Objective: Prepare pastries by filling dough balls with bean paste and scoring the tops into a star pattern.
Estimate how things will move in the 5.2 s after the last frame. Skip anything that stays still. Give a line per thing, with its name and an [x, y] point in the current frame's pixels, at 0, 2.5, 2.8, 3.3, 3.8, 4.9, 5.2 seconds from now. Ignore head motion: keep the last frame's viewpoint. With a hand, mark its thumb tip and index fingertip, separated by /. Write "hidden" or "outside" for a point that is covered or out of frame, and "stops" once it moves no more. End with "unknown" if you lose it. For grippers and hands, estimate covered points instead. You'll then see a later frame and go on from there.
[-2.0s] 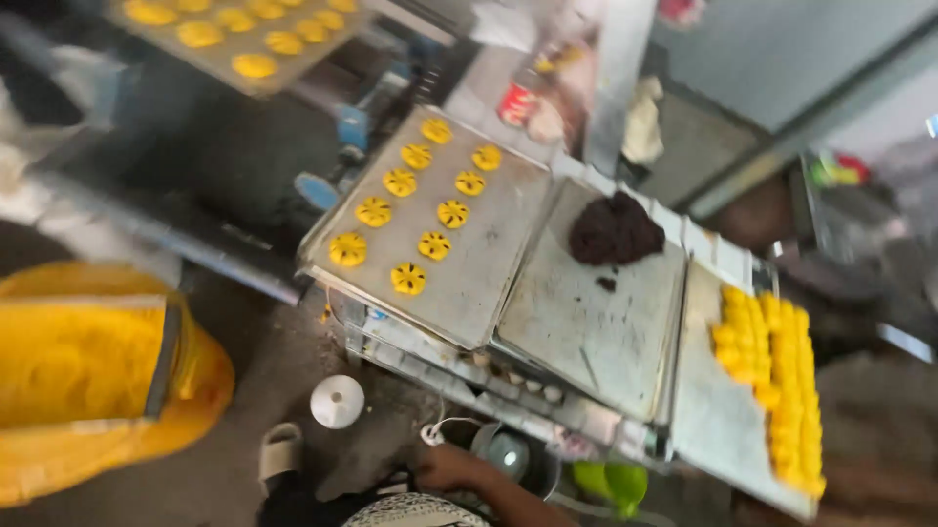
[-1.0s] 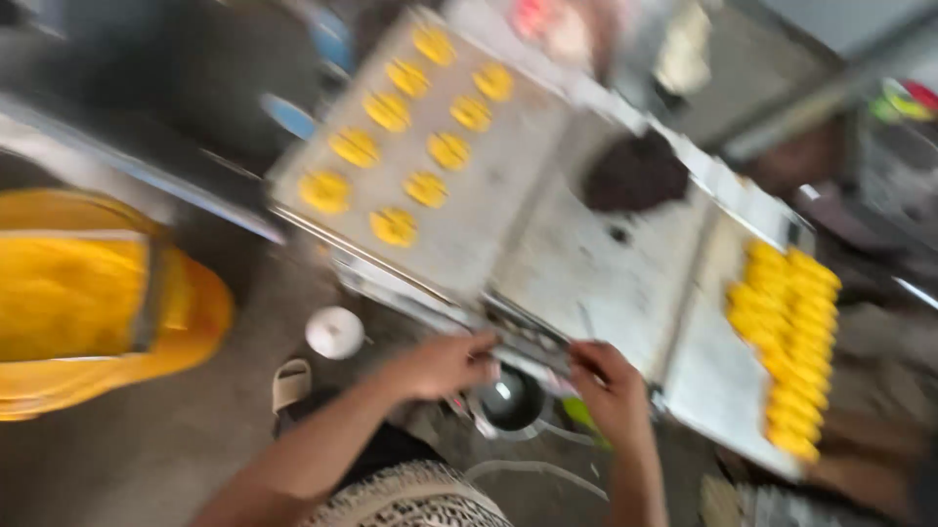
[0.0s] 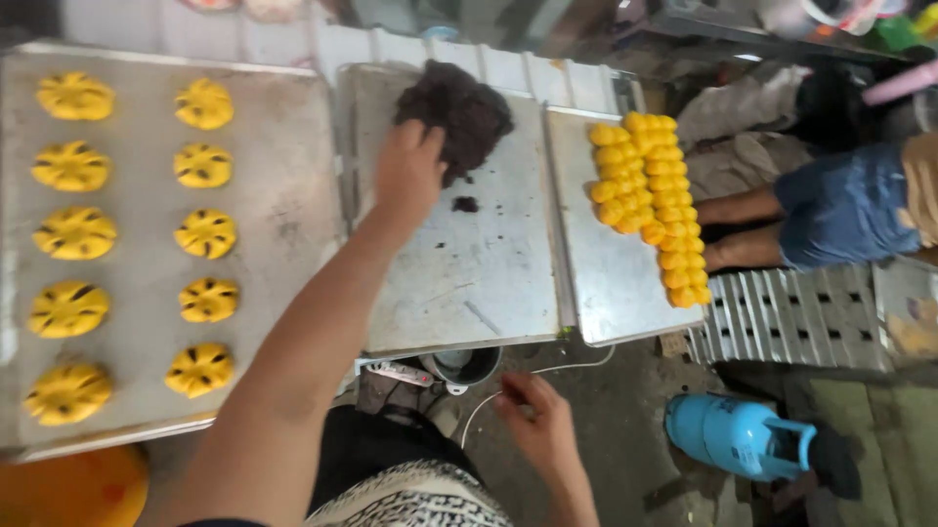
yellow dough ball: hidden [416, 268] [373, 297] [402, 336] [405, 333] [395, 329] [409, 317]
portion of dark bean paste: hidden hidden hidden hidden hidden [485, 143] [498, 167]
left hand: [440, 168]/[439, 131] [411, 274]/[405, 261] [369, 296]/[362, 281] [402, 324]/[397, 311] [408, 323]/[402, 309] [395, 325]/[387, 307] [403, 308]/[395, 292]
right hand: [502, 404]/[503, 381] [486, 295]/[487, 266] [467, 251]/[483, 229] [461, 159]/[475, 120] [473, 141]/[481, 124] [479, 136]/[485, 119] [498, 155]/[506, 135]

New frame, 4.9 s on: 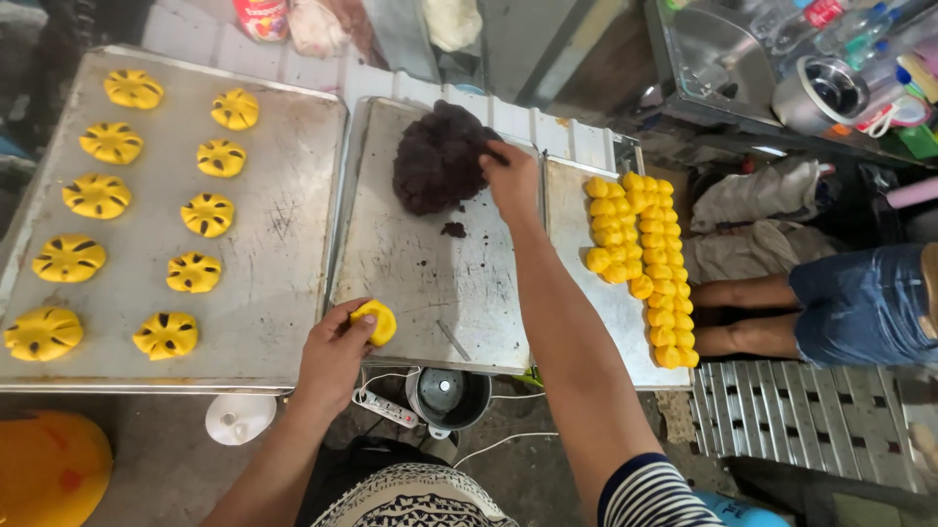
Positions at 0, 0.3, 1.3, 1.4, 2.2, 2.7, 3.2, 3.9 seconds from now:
yellow dough ball: [374, 322] [388, 312] [447, 264] [442, 267] [397, 272] [447, 303] [388, 279] [400, 295]
portion of dark bean paste: [487, 165] [493, 184] [462, 264] [453, 265] [402, 270] [453, 299] [388, 275] [400, 293]
left hand: [373, 317]/[369, 301] [383, 301]/[379, 287] [457, 251]/[451, 238] [448, 252]/[443, 240] [403, 263]/[399, 244] [446, 313]/[454, 273] [378, 319]/[375, 252] [394, 327]/[391, 268]
right hand: [481, 158]/[489, 144] [494, 173]/[503, 157] [460, 271]/[464, 252] [459, 269]/[463, 249] [456, 237]/[449, 210] [448, 303]/[460, 290] [448, 380]/[457, 334] [472, 372]/[501, 324]

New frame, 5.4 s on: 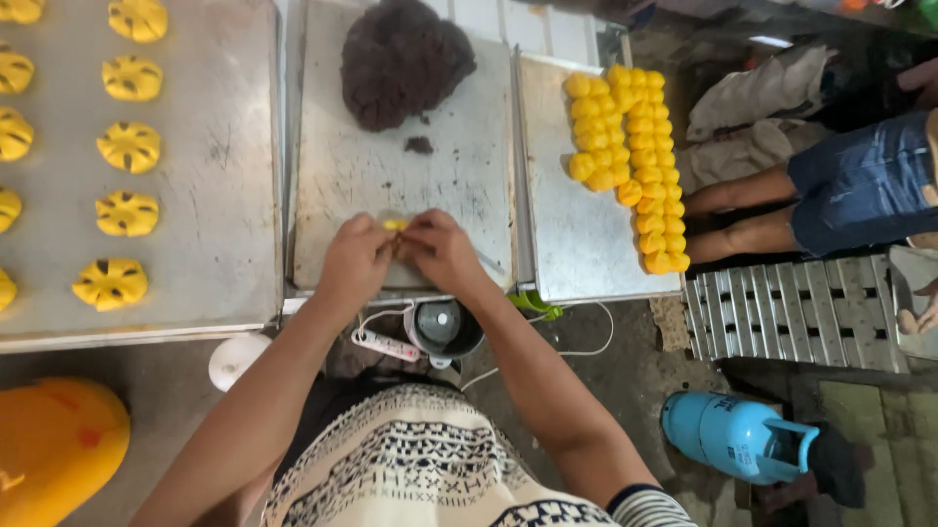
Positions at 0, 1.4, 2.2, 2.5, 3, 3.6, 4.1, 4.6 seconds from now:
yellow dough ball: [396, 234] [399, 245] [402, 260] [403, 255] [402, 248] [345, 232] [368, 247] [376, 245]
thin metal blade: [490, 262] hidden hidden [455, 300] [477, 277] [397, 301] [332, 252] [365, 300]
left hand: [393, 252]/[397, 237] [392, 255]/[387, 236] [420, 321]/[412, 260] [408, 313]/[413, 260] [401, 259]/[394, 243] [347, 235]/[334, 218] [379, 252]/[361, 217] [388, 247]/[371, 220]
right hand: [399, 255]/[398, 239] [410, 253]/[407, 234] [465, 326]/[470, 287] [464, 303]/[462, 296] [490, 291]/[482, 276] [433, 259]/[436, 249] [389, 245]/[394, 232] [413, 262]/[409, 256]

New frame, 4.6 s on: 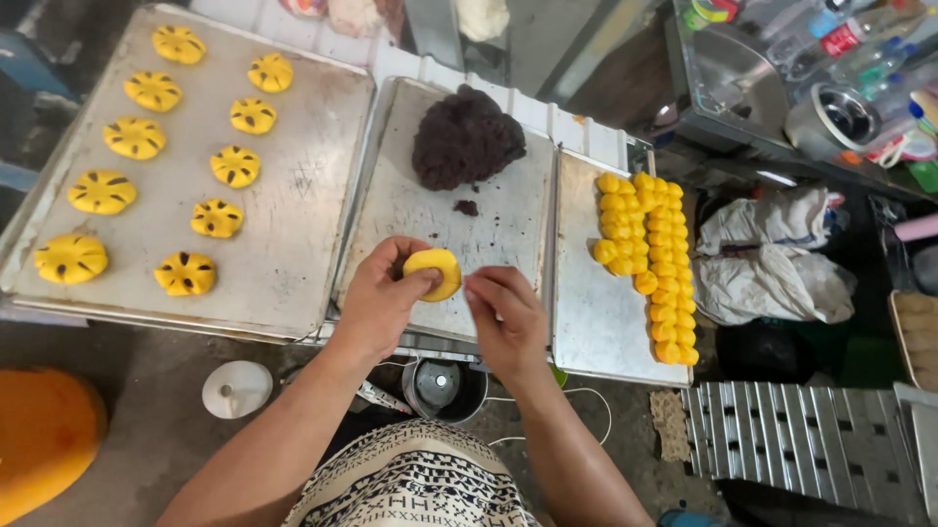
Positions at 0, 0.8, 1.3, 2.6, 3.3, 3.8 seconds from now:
yellow dough ball: [431, 274] [441, 298] [454, 291] [472, 303] [393, 295] [365, 297]
thin metal blade: [467, 284] [471, 302] [484, 308] [509, 318] [540, 313] [426, 296]
left hand: [442, 276]/[431, 252] [449, 300]/[438, 275] [462, 292]/[452, 269] [481, 310]/[477, 287] [396, 297]/[393, 262] [371, 302]/[358, 253]
right hand: [467, 290]/[465, 284] [489, 301]/[479, 298] [494, 308]/[488, 303] [521, 319]/[518, 312] [545, 329]/[548, 319] [442, 303]/[439, 294]

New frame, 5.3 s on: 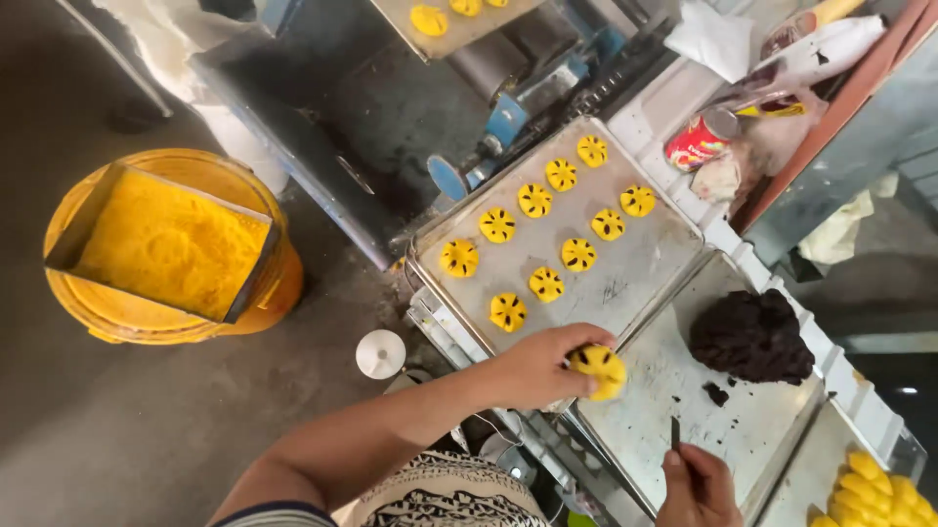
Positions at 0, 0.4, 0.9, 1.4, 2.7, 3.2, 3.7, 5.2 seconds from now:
yellow dough ball: [596, 372] [533, 349] [534, 322] [578, 345] stops
yellow dough ball: outside outside outside hidden hidden [780, 525] [704, 477] [569, 381]
thin metal blade: [676, 436] [691, 480] [669, 499] hidden [642, 459] stops
left hand: [589, 387]/[609, 347] [506, 350]/[526, 327] [505, 304]/[521, 289] [516, 303]/[533, 287] [521, 373]/[528, 374] unknown
right hand: [677, 460]/[685, 457] [681, 499]/[686, 489] [648, 522]/[657, 513] [621, 469]/[627, 463] outside [757, 521]/outside [726, 519]/[733, 502] [685, 371]/[695, 366]

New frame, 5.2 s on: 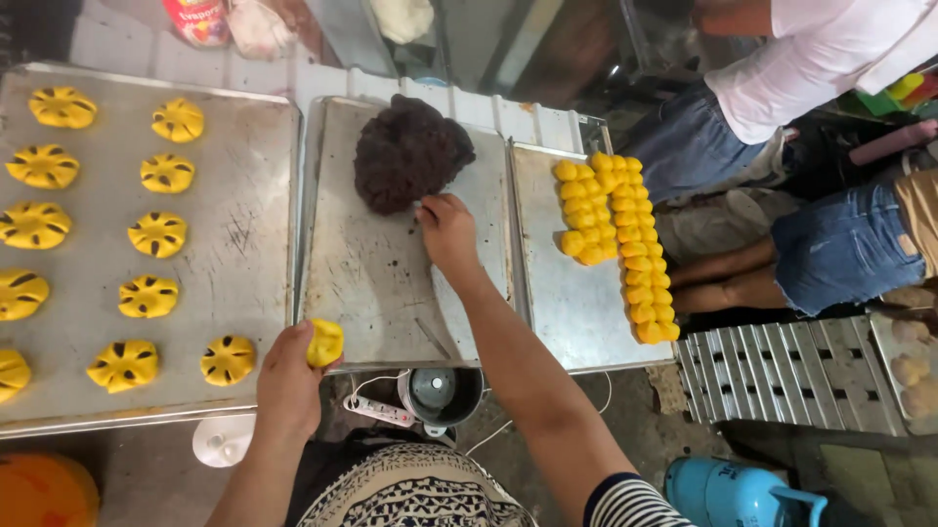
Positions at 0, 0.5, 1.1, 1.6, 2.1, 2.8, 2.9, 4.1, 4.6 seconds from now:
yellow dough ball: [324, 343] [348, 340] [359, 327] [415, 253] [381, 271] [378, 284] [392, 290] [378, 324] [379, 308]
portion of dark bean paste: hidden [415, 207] [419, 224] [430, 251] [381, 268] [380, 285] [395, 291] hidden hidden
left hand: [303, 330]/[315, 323] [343, 332]/[337, 320] [353, 316]/[350, 306] [409, 242]/[408, 235] [374, 264]/[379, 253] [375, 278]/[378, 259] [389, 281]/[393, 260] [376, 332]/[381, 312] [368, 322]/[375, 306]
right hand: [418, 215]/[422, 203] [406, 211]/[412, 202] [425, 236]/[417, 213] [434, 266]/[430, 235] [437, 219]/[438, 207] [416, 260]/[413, 235] [416, 286]/[412, 258] [389, 333]/[391, 319] [384, 318]/[380, 310]

